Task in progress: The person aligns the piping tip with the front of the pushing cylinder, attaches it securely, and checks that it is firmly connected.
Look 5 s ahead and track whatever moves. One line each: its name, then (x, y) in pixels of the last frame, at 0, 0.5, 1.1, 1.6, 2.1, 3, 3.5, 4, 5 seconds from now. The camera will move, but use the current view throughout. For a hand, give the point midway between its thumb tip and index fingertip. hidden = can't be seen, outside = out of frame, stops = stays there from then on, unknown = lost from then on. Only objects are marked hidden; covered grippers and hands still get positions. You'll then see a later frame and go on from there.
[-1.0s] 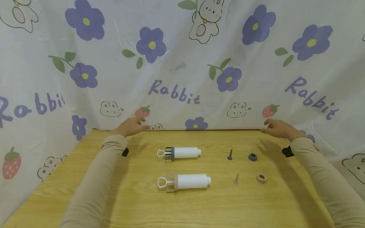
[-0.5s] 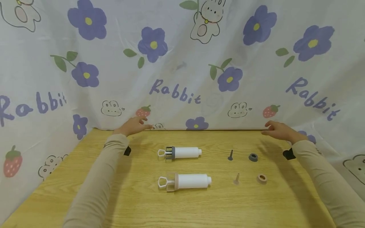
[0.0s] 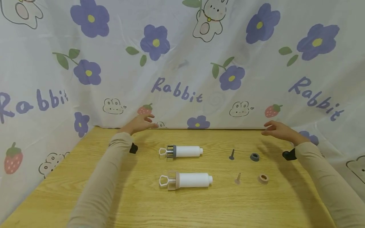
left hand: (152, 121) (157, 118) (167, 120) (175, 121) (182, 127) (205, 130) (217, 141) (220, 149) (226, 159)
right hand: (256, 129) (261, 130) (260, 134) (258, 136) (258, 147) (253, 146) (252, 149) (247, 150) (245, 160)

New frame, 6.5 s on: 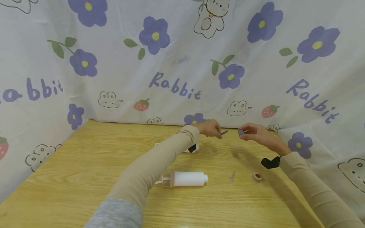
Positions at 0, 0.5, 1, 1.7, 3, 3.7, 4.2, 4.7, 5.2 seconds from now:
white piping cylinder with gray collar: (187, 150) (187, 150) (187, 150) (187, 150) (187, 150) (187, 150) (187, 150) (183, 148) (194, 139)
gray piping tip: (224, 132) (225, 136) (225, 137) (231, 135) (235, 135) hidden hidden hidden hidden
gray screw ring: (241, 132) (232, 134) (228, 136) (229, 134) (231, 136) (233, 136) (232, 137) (231, 138) (225, 139)
left hand: (215, 137) (214, 139) (216, 139) (220, 136) (217, 130) (194, 133) (183, 141) (178, 146) (187, 139)
right hand: (233, 133) (226, 134) (222, 136) (223, 135) (226, 135) (227, 136) (227, 137) (226, 138) (219, 139)

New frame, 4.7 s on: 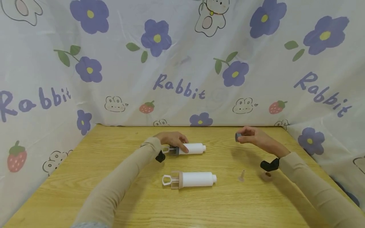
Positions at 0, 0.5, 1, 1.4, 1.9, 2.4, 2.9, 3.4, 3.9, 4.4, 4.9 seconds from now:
white piping cylinder with gray collar: (188, 149) (198, 140) (206, 138) (207, 138) (209, 137) stops
gray screw ring: (238, 137) (231, 138) (226, 137) (227, 137) (229, 137) stops
left hand: (184, 147) (193, 139) (201, 137) (203, 137) (205, 136) (204, 136) (205, 136) (206, 135) (205, 136) (206, 137) (202, 131)
right hand: (232, 137) (225, 138) (219, 137) (220, 135) (221, 133) (223, 135) (223, 135) (223, 133) (222, 136) (221, 135) (221, 133)

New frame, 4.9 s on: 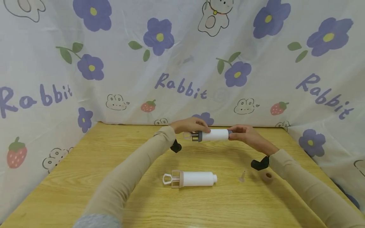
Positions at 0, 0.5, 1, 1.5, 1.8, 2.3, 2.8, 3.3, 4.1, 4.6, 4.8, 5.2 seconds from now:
white piping cylinder with gray collar: (212, 135) (213, 134) (209, 136) (208, 144) (208, 147) (208, 149) (209, 144) stops
gray screw ring: (230, 134) (230, 134) (228, 135) (225, 145) stops
left hand: (203, 131) (190, 128) (187, 131) (186, 139) (186, 141) (185, 143) (180, 135) (178, 127) (218, 134) (233, 156) (236, 161) (238, 170)
right hand: (223, 133) (223, 133) (221, 133) (217, 143) (216, 146) (215, 146) (223, 139) (241, 136) (259, 143) (262, 155) (261, 159) (259, 170)

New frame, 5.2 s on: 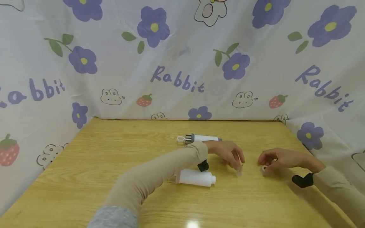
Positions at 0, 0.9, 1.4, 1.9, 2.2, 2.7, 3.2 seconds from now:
pink piping tip: (240, 171) (237, 167) (226, 153) (222, 143) (221, 143) (220, 133) (222, 133)
pink screw ring: (265, 169) (261, 161) (248, 145) (227, 139) (226, 139) stops
left hand: (235, 164) (233, 164) (222, 150) (215, 145) (215, 141) (217, 139) (218, 138)
right hand: (256, 165) (254, 159) (241, 144) (221, 138) (220, 139) stops

